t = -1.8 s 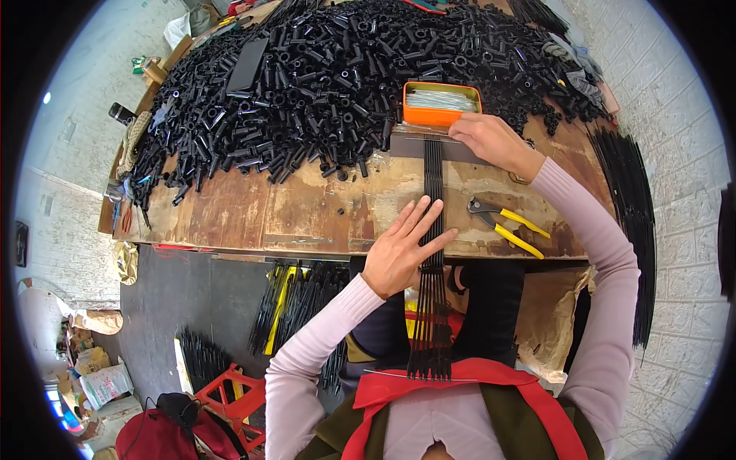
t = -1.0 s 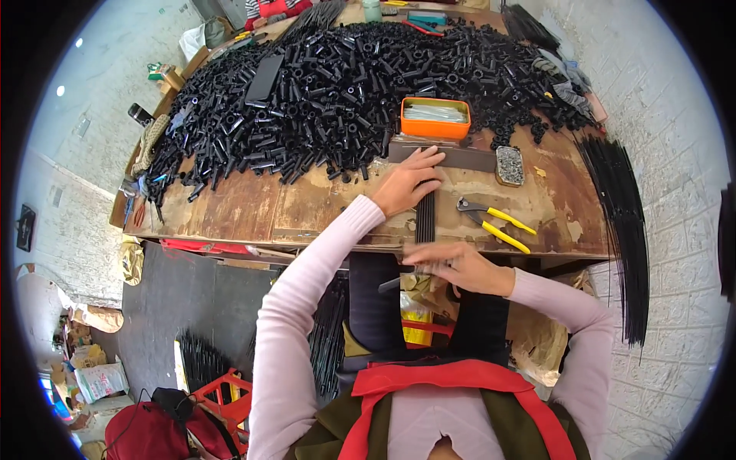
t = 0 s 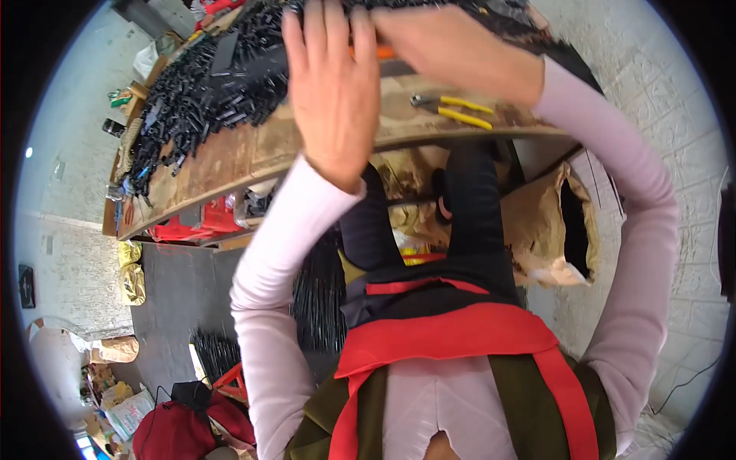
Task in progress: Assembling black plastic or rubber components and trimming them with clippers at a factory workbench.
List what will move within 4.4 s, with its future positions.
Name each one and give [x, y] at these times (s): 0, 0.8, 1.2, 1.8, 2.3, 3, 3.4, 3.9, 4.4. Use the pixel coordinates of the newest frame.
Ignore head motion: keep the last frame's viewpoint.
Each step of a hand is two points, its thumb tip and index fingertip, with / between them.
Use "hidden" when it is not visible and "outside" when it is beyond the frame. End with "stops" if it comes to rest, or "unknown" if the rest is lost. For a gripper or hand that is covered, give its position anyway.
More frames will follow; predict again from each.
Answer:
bundle of black umbrella ribs threaded with wire: [374, 46] [417, 178] [414, 167] [412, 165] [413, 167] [418, 243] stops
black plastic umbrella runner tube: hidden hidden hidden hidden [300, 108] [333, 119] [333, 176] [336, 188] [345, 191]
slim black plastic umbrella notch piece: hidden hidden hidden hidden hidden hidden [339, 156] [357, 169] [370, 171]
left hand: [366, 59]/[370, 27] [425, 245]/[422, 236] [376, 191]/[379, 180] [285, 71]/[286, 63] [308, 109]/[300, 98] [392, 123]/[394, 115] [345, 157]/[348, 151] [356, 176]/[361, 169] [366, 181]/[374, 172]
right hand: [386, 35]/[387, 25] [413, 183]/[405, 195] [407, 165]/[404, 161] [406, 173]/[401, 171] [404, 167]/[400, 165] [404, 213]/[399, 215] stops

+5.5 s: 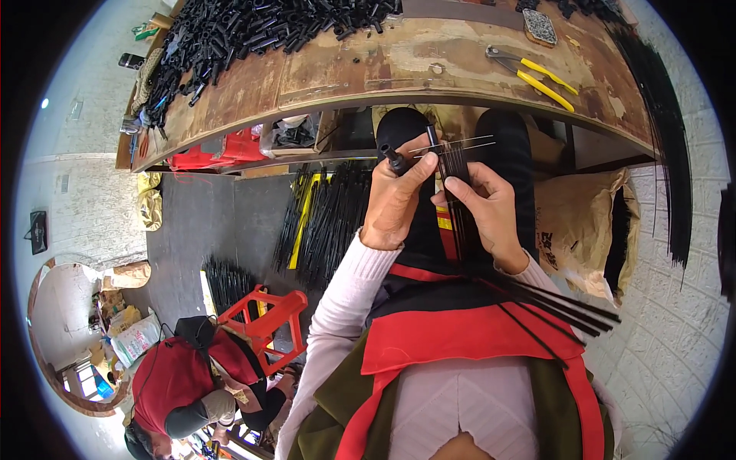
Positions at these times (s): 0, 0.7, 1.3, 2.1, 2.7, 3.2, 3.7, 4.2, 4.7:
black plastic umbrella runner tube: [394, 160] [401, 163] [399, 166] [403, 171] [438, 120] [429, 113] [432, 111] [427, 110] [434, 114]
left hand: [431, 158]/[433, 138] [430, 159]/[447, 150] [430, 162]/[451, 155] [428, 163]/[450, 154] [445, 140]/[467, 120] [439, 128]/[445, 110] [439, 128]/[433, 107] [431, 124]/[426, 106] [434, 125]/[437, 111]

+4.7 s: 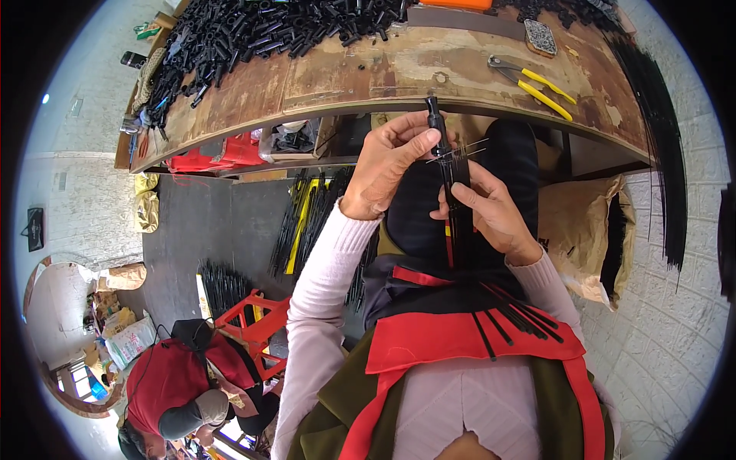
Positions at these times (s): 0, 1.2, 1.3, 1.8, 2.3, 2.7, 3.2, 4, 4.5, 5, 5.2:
bundle of black umbrella ribs threaded with wire: [459, 225] [455, 224] [454, 223] [455, 221] [459, 220] [457, 219] [459, 217] [458, 219] [436, 201] [432, 190] [431, 189]
black plastic umbrella runner tube: [437, 123] [423, 130] [421, 129] [425, 131] [426, 130] [424, 129] [430, 125] [424, 132] [407, 126] [403, 118] [402, 116]
left hand: [438, 134]/[440, 119] [428, 165]/[407, 109] [427, 164]/[404, 109] [428, 164]/[414, 109] [428, 163]/[424, 113] [427, 159]/[421, 112] [432, 159]/[422, 113] [430, 174]/[431, 148] [422, 165]/[419, 133] [414, 155]/[415, 129] [415, 156]/[418, 128]
right hand: [455, 186]/[441, 169] [446, 189]/[432, 171] [445, 190]/[431, 172] [448, 186]/[434, 175] [449, 185]/[435, 174] [452, 182]/[438, 172] [449, 183]/[437, 173] [450, 191]/[434, 174] [440, 187]/[437, 172] [438, 174]/[432, 166] [433, 175]/[429, 166]

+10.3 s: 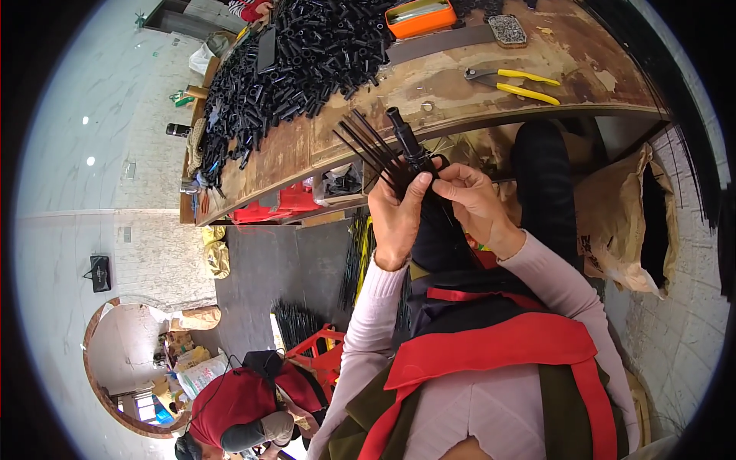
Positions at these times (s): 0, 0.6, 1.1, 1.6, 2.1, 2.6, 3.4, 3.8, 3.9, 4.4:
bundle of black umbrella ribs threaded with wire: [419, 198] [419, 197] [420, 198] [417, 192] [415, 198] [423, 187] [436, 192] [444, 203] [446, 204] [448, 198]
black plastic umbrella runner tube: [405, 135] [403, 136] [404, 139] [403, 139] [401, 149] [420, 151] [437, 156] [439, 158] [442, 158] [451, 154]
yellow-handled clippers: [507, 82] [507, 82] [507, 82] [507, 82] [507, 82] [507, 82] [539, 154] [521, 199] [520, 201] [527, 185]
left hand: [431, 174]/[427, 162] [436, 168]/[425, 160] [436, 170]/[428, 161] [433, 169]/[438, 161] [435, 177]/[439, 172] [444, 177]/[456, 183] [464, 187]/[469, 178] [471, 193]/[483, 178] [473, 194]/[486, 179] [474, 190]/[486, 171]
right hand: [436, 185]/[436, 177] [440, 184]/[439, 174] [441, 180]/[438, 175] [441, 188]/[442, 181] [437, 190]/[420, 181] [478, 181]/[471, 174] [528, 152]/[527, 169] [540, 206]/[510, 174] [538, 206]/[508, 175] [545, 197]/[518, 166]

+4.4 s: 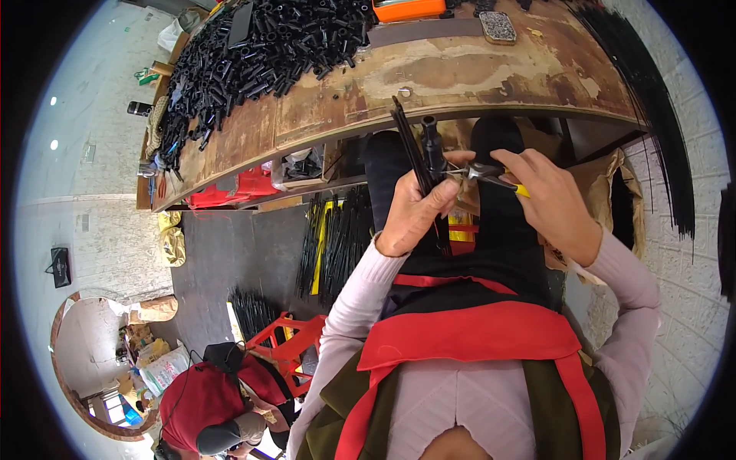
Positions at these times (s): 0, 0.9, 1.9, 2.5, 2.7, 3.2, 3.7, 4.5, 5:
bundle of black umbrella ribs threaded with wire: [425, 187] [451, 187] [422, 177] [414, 191] [418, 184] [408, 193] [412, 187] [411, 193] [414, 194]
black plastic umbrella runner tube: [432, 143] [458, 156] [431, 134] [418, 146] [424, 141] [416, 155] [414, 143] [413, 151] [417, 151]
yellow-handled clippers: [506, 179] [510, 226] [495, 162] [484, 191] [486, 183] [480, 214] [479, 189] [492, 181] [491, 177]
left hand: [455, 181]/[466, 162] [472, 202]/[480, 173] [451, 174]/[462, 150] [438, 188]/[456, 171] [441, 182]/[455, 162] [431, 201]/[440, 190] [439, 180]/[439, 187] [440, 185]/[438, 186] [444, 187]/[442, 185]
right hand: [522, 192]/[498, 160] [502, 245]/[502, 216] [512, 179]/[516, 150] [505, 226]/[501, 194] [496, 199]/[510, 185] [484, 205]/[494, 243] [482, 210]/[498, 217] [515, 189]/[477, 151] [515, 181]/[475, 144]

